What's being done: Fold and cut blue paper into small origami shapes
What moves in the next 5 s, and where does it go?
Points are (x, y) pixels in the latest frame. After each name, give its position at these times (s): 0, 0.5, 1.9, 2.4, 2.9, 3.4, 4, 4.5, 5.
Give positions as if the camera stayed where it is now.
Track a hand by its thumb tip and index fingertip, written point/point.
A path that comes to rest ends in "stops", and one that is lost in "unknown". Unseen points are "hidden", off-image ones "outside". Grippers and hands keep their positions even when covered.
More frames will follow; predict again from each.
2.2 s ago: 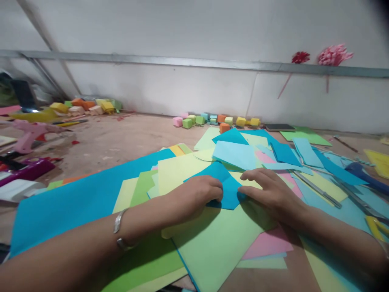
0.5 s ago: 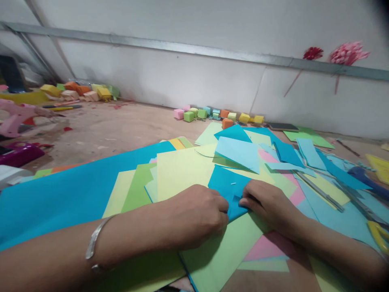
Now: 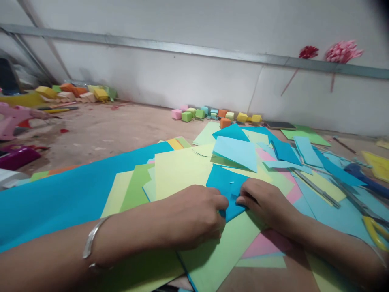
small folded blue paper: (230, 191) (229, 190) (231, 190) (233, 189) (242, 194) (234, 185) (231, 180) stops
left hand: (222, 228)/(209, 232) (224, 233)/(207, 233) (226, 222)/(230, 229) (228, 234)/(233, 223) (231, 230)/(223, 224) (224, 194)/(224, 187) (223, 202)/(217, 208) (223, 202)/(215, 209) (224, 203)/(220, 207)
right hand: (237, 194)/(247, 201) (237, 194)/(246, 201) (243, 201)/(257, 195) (248, 197)/(260, 195) (262, 174)/(256, 176) (250, 195)/(244, 197) (239, 184)/(247, 190) stops

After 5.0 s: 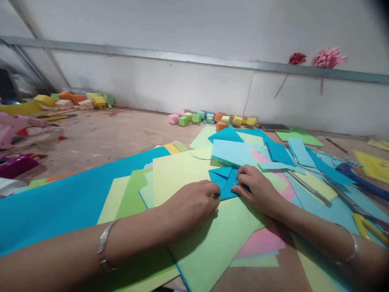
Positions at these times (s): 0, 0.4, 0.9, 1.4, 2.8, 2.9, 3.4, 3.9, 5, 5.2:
left hand: (219, 205)/(215, 209) (219, 208)/(218, 203) (222, 214)/(215, 205) (219, 200)/(212, 202) (214, 198)/(213, 196) (215, 198)/(213, 195) (215, 197)/(213, 196) (214, 197)/(212, 198) (216, 196)/(213, 201) (216, 195)/(212, 204)
right hand: (232, 185)/(240, 192) (232, 186)/(241, 192) (230, 193)/(238, 184) (255, 174)/(240, 169) (246, 201)/(235, 199) (244, 197)/(233, 196) (231, 215)/(226, 206) (247, 190)/(241, 193) (245, 203)/(235, 203) (241, 198)/(238, 201)

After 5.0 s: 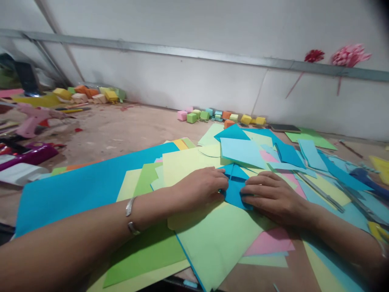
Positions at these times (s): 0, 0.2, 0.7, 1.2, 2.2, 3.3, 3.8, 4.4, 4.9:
small folded blue paper: (235, 187) (235, 186) (233, 180) (232, 180) (230, 180) (230, 180) (232, 179) stops
left hand: (226, 193)/(222, 198) (225, 192)/(221, 201) (219, 199)/(214, 206) (221, 202)/(215, 206) (220, 203)/(214, 208) (213, 203)/(209, 215) (219, 192)/(233, 195) (219, 202)/(230, 210) (219, 200)/(228, 208)
right hand: (255, 202)/(245, 202) (252, 198)/(247, 200) (239, 186)/(252, 190) (238, 180)/(246, 183) (231, 184)/(244, 182) (230, 182)/(243, 182) (231, 184)/(243, 182) (232, 182)/(242, 177) (236, 186)/(248, 176)

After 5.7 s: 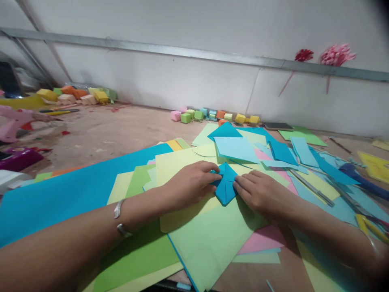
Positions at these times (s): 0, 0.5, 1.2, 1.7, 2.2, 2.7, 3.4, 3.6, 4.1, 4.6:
left hand: (216, 185)/(222, 183) (215, 191)/(213, 190) (215, 193)/(211, 191) (230, 190)/(221, 192) (229, 190)/(220, 195) (231, 193)/(219, 194) (226, 191)/(215, 197) (224, 189)/(213, 200) (217, 187)/(216, 186) (215, 186)/(213, 192)
right hand: (240, 188)/(237, 191) (239, 190)/(235, 193) (238, 197)/(237, 202) (239, 193)/(238, 203) (235, 197)/(232, 201) (237, 195)/(232, 197) (235, 198)/(232, 204) (235, 202)/(237, 212) (243, 198)/(243, 211) (236, 188)/(233, 192)

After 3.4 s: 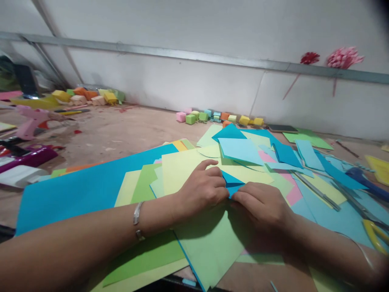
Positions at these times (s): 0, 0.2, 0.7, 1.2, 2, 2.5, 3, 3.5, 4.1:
small folded blue paper: (232, 184) (232, 185) (231, 186) (229, 183) (229, 189) (228, 188) (228, 188) (230, 180) (231, 176)
left hand: (230, 192)/(219, 197) (228, 190)/(218, 200) (221, 187)/(220, 187) (219, 187)/(217, 192) (221, 186)/(219, 186) (220, 186)/(219, 179) (222, 190)/(222, 186) (222, 180)/(226, 162) (228, 180)/(227, 165)
right hand: (240, 199)/(236, 205) (240, 203)/(241, 213) (247, 199)/(247, 212) (241, 189)/(237, 193) (238, 187)/(240, 192) (238, 189)/(239, 184) (238, 190)/(237, 185) (240, 180)/(237, 172) (244, 176)/(243, 168)

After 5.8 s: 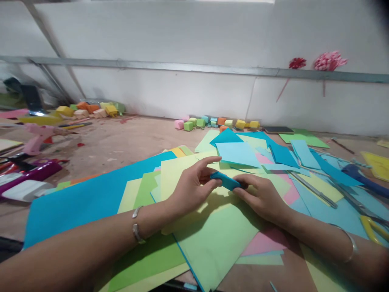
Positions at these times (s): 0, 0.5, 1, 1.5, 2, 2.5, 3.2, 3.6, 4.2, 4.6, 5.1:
small folded blue paper: (226, 181) (232, 188) (233, 191) (236, 193) (236, 199) (234, 201) (234, 198) (223, 207) (229, 182) (230, 179) (232, 187)
left hand: (221, 181)/(221, 159) (228, 191)/(238, 188) (230, 192)/(236, 186) (229, 194)/(233, 195) (230, 195)/(232, 201) (228, 199)/(231, 205) (229, 195)/(234, 197) (230, 192)/(228, 198) (230, 180)/(238, 197) (221, 186)/(228, 189) (218, 193)/(232, 187)
right hand: (235, 187)/(230, 182) (234, 194)/(233, 184) (240, 192)/(240, 196) (244, 197)/(242, 205) (244, 196)/(245, 205) (243, 199)/(240, 185) (231, 202)/(235, 202) (236, 199)/(236, 208) (245, 201)/(234, 202) (238, 184)/(237, 175) (240, 189)/(241, 193)

